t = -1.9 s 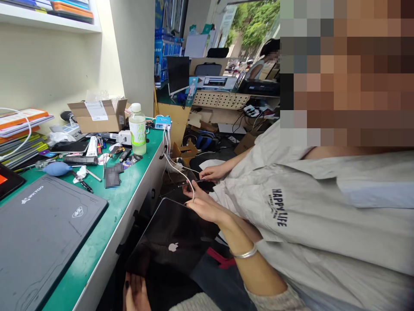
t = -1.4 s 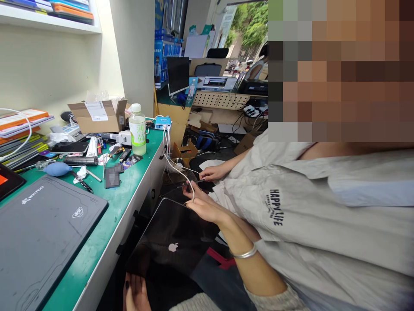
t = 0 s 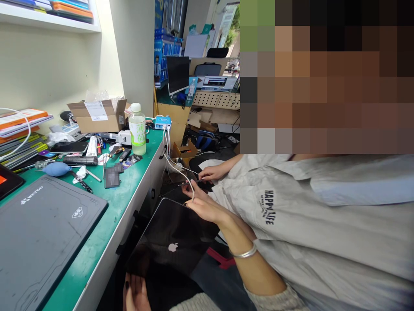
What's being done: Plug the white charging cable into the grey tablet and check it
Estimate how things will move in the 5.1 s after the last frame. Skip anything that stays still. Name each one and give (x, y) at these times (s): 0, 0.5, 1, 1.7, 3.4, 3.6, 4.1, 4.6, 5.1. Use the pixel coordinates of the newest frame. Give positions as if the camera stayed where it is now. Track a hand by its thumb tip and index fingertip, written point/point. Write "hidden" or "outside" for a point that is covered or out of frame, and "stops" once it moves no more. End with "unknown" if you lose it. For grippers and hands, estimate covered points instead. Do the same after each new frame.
right hand: (189, 201)/(181, 194) (189, 201)/(182, 194) (190, 201)/(183, 193) (189, 201)/(183, 192) (187, 200)/(191, 207) (186, 201)/(190, 207) (183, 200)/(182, 196) (184, 199)/(183, 198) (188, 199)/(188, 203)

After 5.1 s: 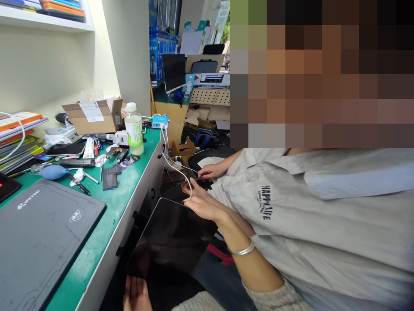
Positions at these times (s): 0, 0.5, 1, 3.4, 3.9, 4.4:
left hand: (124, 287)/(128, 277) (124, 287)/(128, 277) (124, 287)/(128, 277) (124, 286)/(128, 277) (155, 281)/(134, 271) (179, 215)/(174, 208)

